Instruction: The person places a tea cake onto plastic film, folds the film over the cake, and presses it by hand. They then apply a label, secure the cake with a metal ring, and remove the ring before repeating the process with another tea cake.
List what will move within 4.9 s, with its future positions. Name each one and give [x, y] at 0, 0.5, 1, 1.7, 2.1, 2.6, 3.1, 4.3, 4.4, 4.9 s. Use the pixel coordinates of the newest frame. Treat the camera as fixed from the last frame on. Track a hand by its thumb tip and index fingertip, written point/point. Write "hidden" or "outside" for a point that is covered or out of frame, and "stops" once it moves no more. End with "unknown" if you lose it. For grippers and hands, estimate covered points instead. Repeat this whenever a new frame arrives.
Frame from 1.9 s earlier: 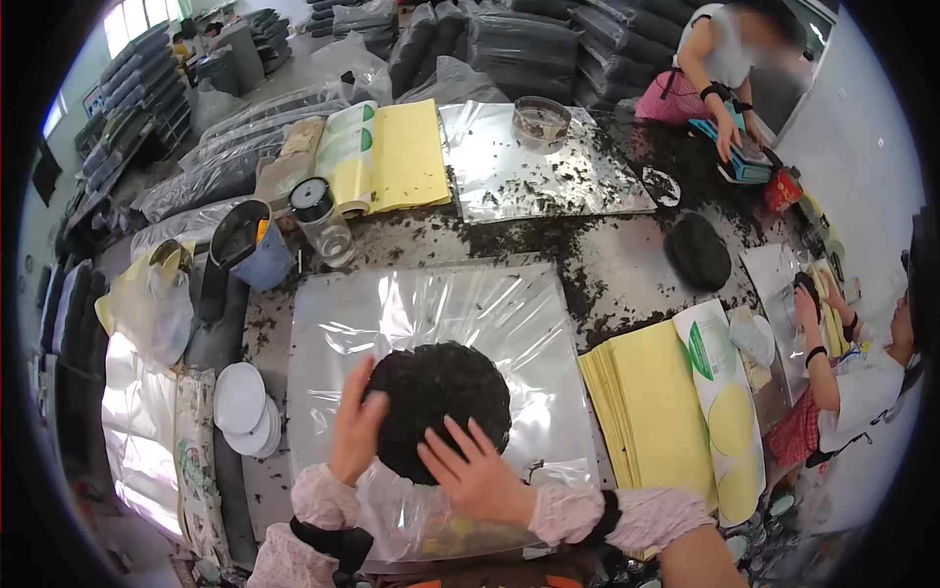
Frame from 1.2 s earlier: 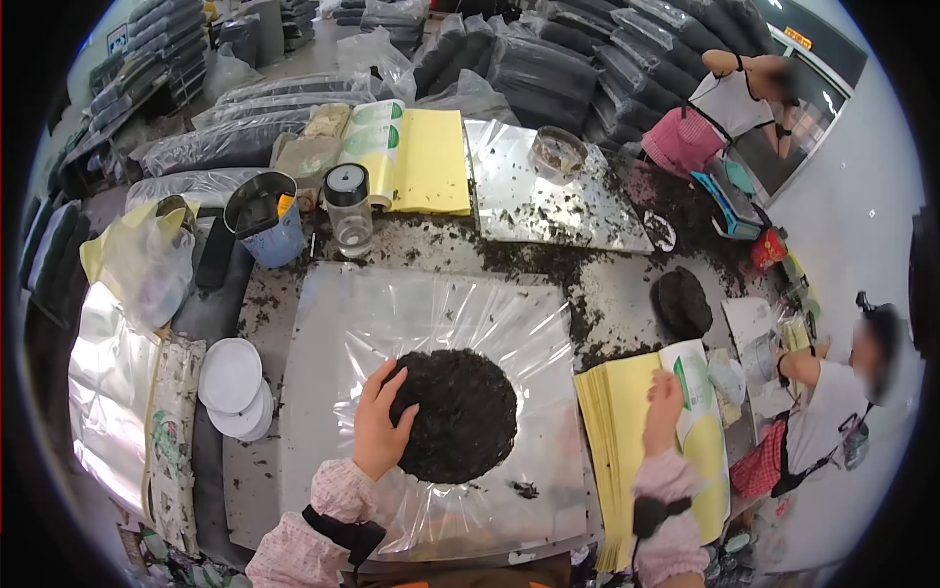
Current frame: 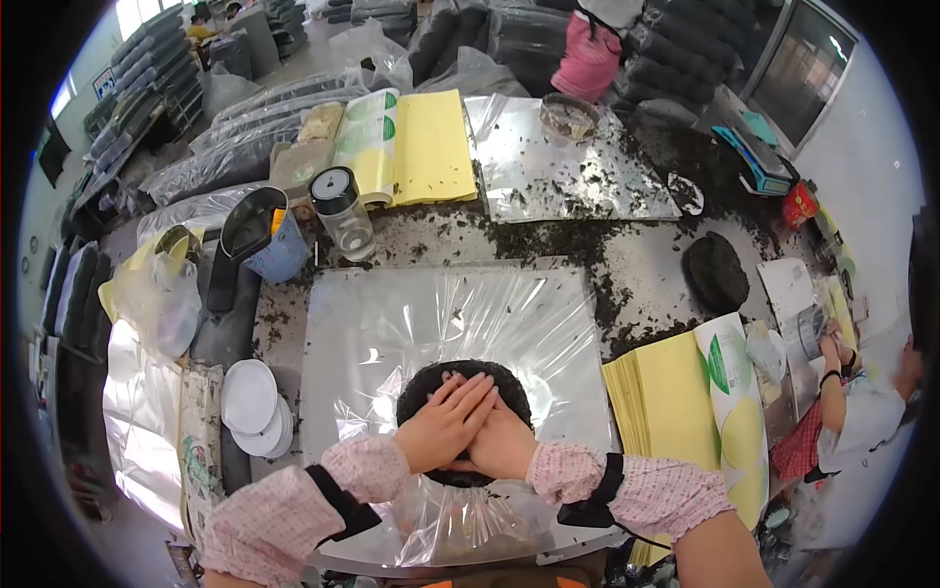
dark round tea cake: [463, 417] [467, 429] [467, 429] [484, 422] [489, 418] [474, 427] stops
clear plastic film sheet: [460, 415] [460, 415] [460, 415] [476, 414] [482, 420] [466, 426] [457, 428] [477, 428] stops
round green label: hidden hidden hidden hidden hidden [733, 364] [738, 355] [473, 434] [475, 423] [470, 431]
left hand: [471, 434]/[489, 394] [408, 427]/[397, 386] [418, 482]/[389, 436] [475, 430]/[453, 387] [453, 414]/[444, 382] [500, 459]/[492, 404] [502, 460]/[490, 404] [414, 431]/[415, 379] [451, 440]/[444, 389] [506, 451]/[516, 409]
right hand: [445, 463]/[447, 405] [510, 438]/[518, 400] [597, 442]/[619, 397] [482, 453]/[477, 423] [454, 479]/[453, 431] [506, 430]/[506, 419] [713, 383]/[718, 370] [447, 473]/[444, 407] [442, 471]/[427, 420] [439, 460]/[426, 414]

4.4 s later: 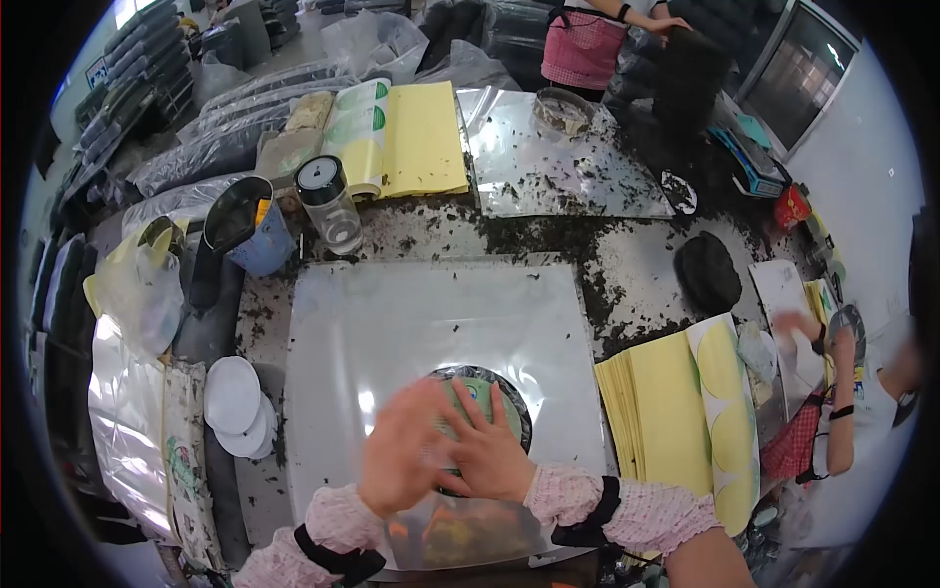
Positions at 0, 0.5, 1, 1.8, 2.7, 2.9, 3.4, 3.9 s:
metal ring mold: [470, 428] [470, 428] [527, 496] [438, 486] [385, 543] [458, 416] stops
round green label: [468, 428] [464, 437] [468, 461] hidden hidden hidden hidden hidden
left hand: [442, 444]/[434, 390] [498, 453]/[508, 410] [495, 481]/[508, 461] [341, 554]/[336, 548] [314, 556]/[317, 555] [347, 554]/[351, 550] [243, 424]/[239, 422] [248, 420]/[240, 414]
right hand: [432, 474]/[416, 422] [429, 462]/[415, 415] [448, 453]/[446, 405] [476, 541]/[485, 516] [447, 573]/[414, 546] [486, 493]/[494, 455] [633, 442]/[627, 430] [652, 348]/[663, 333]

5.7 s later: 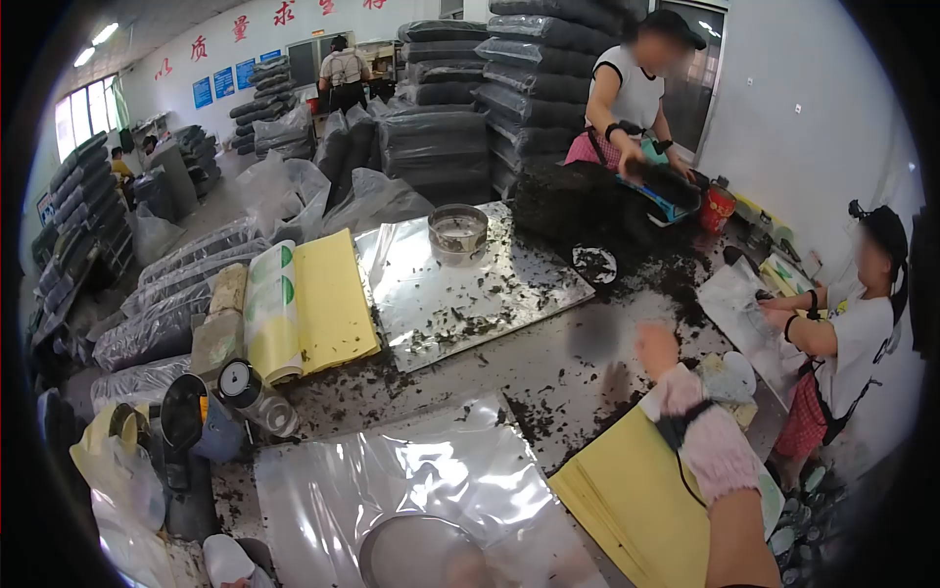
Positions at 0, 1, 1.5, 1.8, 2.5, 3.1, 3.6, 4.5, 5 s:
dark round tea cake: hidden [550, 377] [412, 581] [415, 570] [421, 567] [417, 571] hidden hidden hidden
dark round tea cake: hidden [539, 417] [539, 417] [539, 417] [539, 417] [460, 421] [420, 566] [416, 576] [430, 563]
clear plastic film sheet: [419, 522] [419, 522] [419, 522] [419, 522] [419, 522] [419, 522] [419, 522] [419, 522] [436, 551]

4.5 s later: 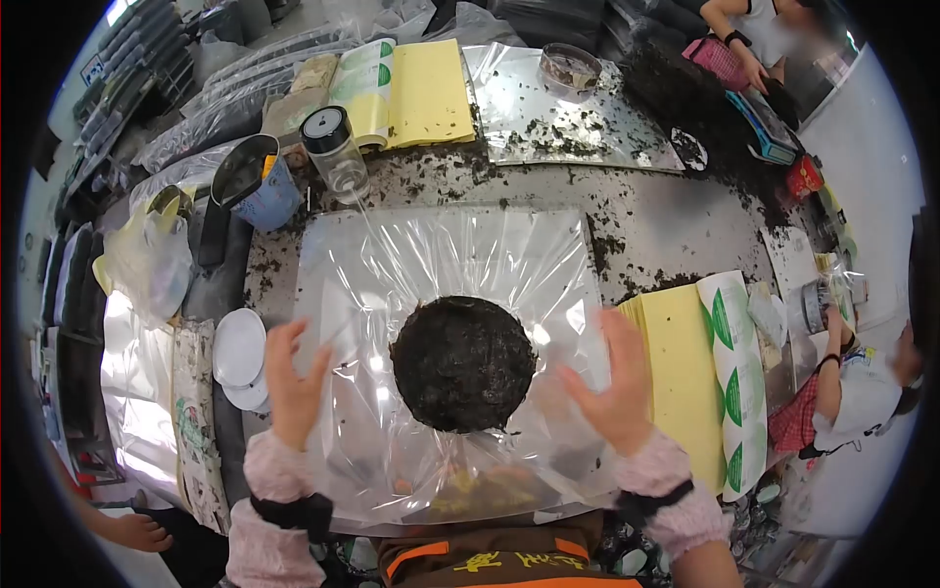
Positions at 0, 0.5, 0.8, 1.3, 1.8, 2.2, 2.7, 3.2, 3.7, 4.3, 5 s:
round green label: hidden hidden hidden hidden [750, 457] [750, 457] [753, 455] [506, 368] [463, 365] [458, 370] [444, 379]
left hand: [342, 365]/[335, 343] [424, 426]/[408, 372] [460, 412]/[437, 376] [471, 377]/[451, 340] [469, 397]/[465, 334] [464, 400]/[467, 337] [472, 398]/[471, 336] [481, 401]/[479, 352] [460, 405]/[445, 339] [473, 377]/[482, 336] [486, 399]/[472, 353]
right hand: [556, 370]/[571, 329] [521, 411]/[544, 352] [473, 391]/[504, 325] [479, 311]/[490, 267] [473, 388]/[472, 376] [689, 405]/[699, 392] [757, 480]/[763, 471] [517, 419]/[535, 352] [438, 403]/[436, 332] [440, 409]/[424, 357] [474, 331]/[473, 306]

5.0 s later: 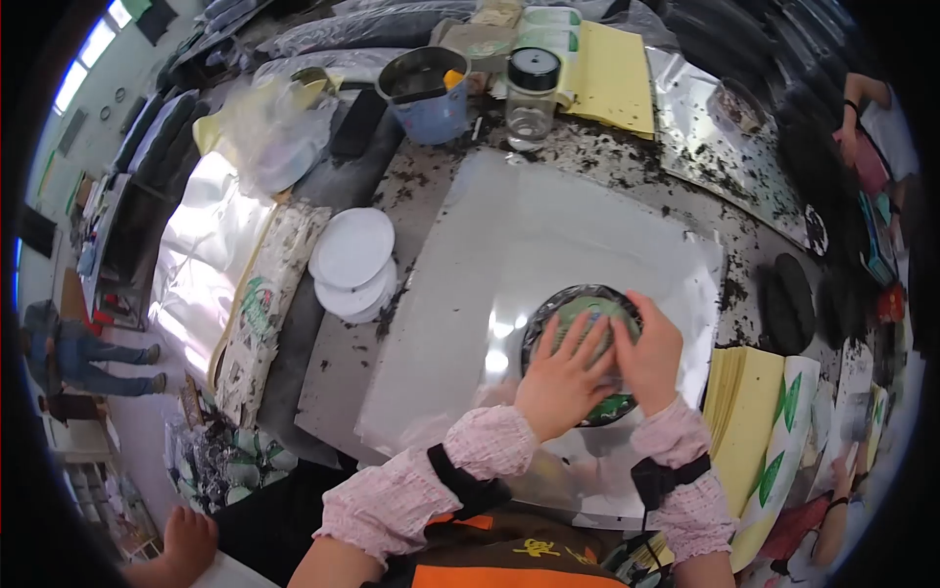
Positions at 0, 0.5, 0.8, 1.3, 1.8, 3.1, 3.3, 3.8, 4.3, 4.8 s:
dark round tea cake: [586, 354] [589, 356] [493, 289] [368, 429] hidden hidden hidden hidden hidden hidden
dark round tea cake: [793, 298] [793, 298] [793, 298] [793, 298] [793, 298] [793, 298] [793, 298] [793, 298] [793, 298] [753, 262]
metal ring mold: [586, 356] [608, 402] [635, 394] [628, 368] [622, 373] [518, 404] [517, 410] [454, 438] [567, 352] [567, 352]
clear plastic film sheet: [586, 354] [589, 356] [493, 289] [368, 429] hidden hidden hidden hidden hidden hidden
clear plastic film sheet: [555, 320] [555, 320] [555, 320] [555, 320] [555, 320] [554, 328] [552, 328] [559, 336] stops
round green label: [590, 357] [591, 361] [497, 304] hidden hidden hidden hidden hidden hidden hidden
left hand: [606, 390]/[614, 342] [533, 375]/[529, 333] [432, 314]/[406, 248] [340, 475]/[333, 424] [399, 476]/[394, 471] [389, 440]/[394, 433] [389, 449]/[388, 438] [373, 433]/[379, 428] [363, 282]/[362, 268] [358, 279]/[357, 275]
right hand: [627, 321]/[633, 297] [670, 390]/[671, 370] [692, 382]/[689, 376] [685, 376]/[684, 362] [624, 436]/[647, 405] [519, 476]/[547, 463] [524, 482]/[548, 468] [499, 499]/[499, 468] [604, 550]/[603, 528] [730, 285]/[768, 258]

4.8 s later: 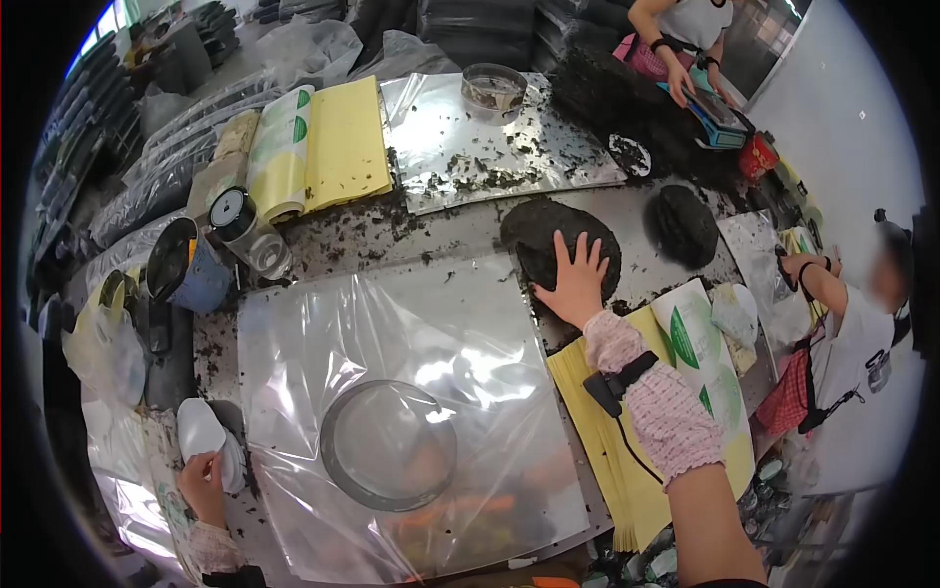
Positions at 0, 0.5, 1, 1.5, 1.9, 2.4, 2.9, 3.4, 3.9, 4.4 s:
dark round tea cake: [558, 240] [505, 261] [338, 427] [376, 450] [389, 438] [386, 445] [389, 445] hidden hidden hidden
dark round tea cake: [566, 278] [566, 278] [566, 278] [566, 278] [566, 278] [566, 278] [572, 256] [375, 456] [384, 446] [390, 444]
white paper disc: [200, 431] [382, 437] hidden hidden hidden hidden hidden hidden hidden hidden
left hand: [214, 459]/[212, 456] [391, 496]/[381, 465] [285, 454]/[258, 384] [350, 466]/[299, 413] [383, 489]/[359, 398] [395, 483]/[374, 410] [407, 466]/[389, 416] [333, 444]/[326, 415] [392, 472]/[399, 422] [383, 465]/[392, 420]
right hand: [536, 283]/[567, 230] [526, 326]/[520, 279] [429, 455]/[434, 373] [419, 473]/[431, 408] [426, 475]/[392, 393] [413, 457]/[411, 406] [563, 282]/[562, 248] [407, 530]/[377, 473] [374, 488]/[360, 420] [399, 464]/[383, 433]

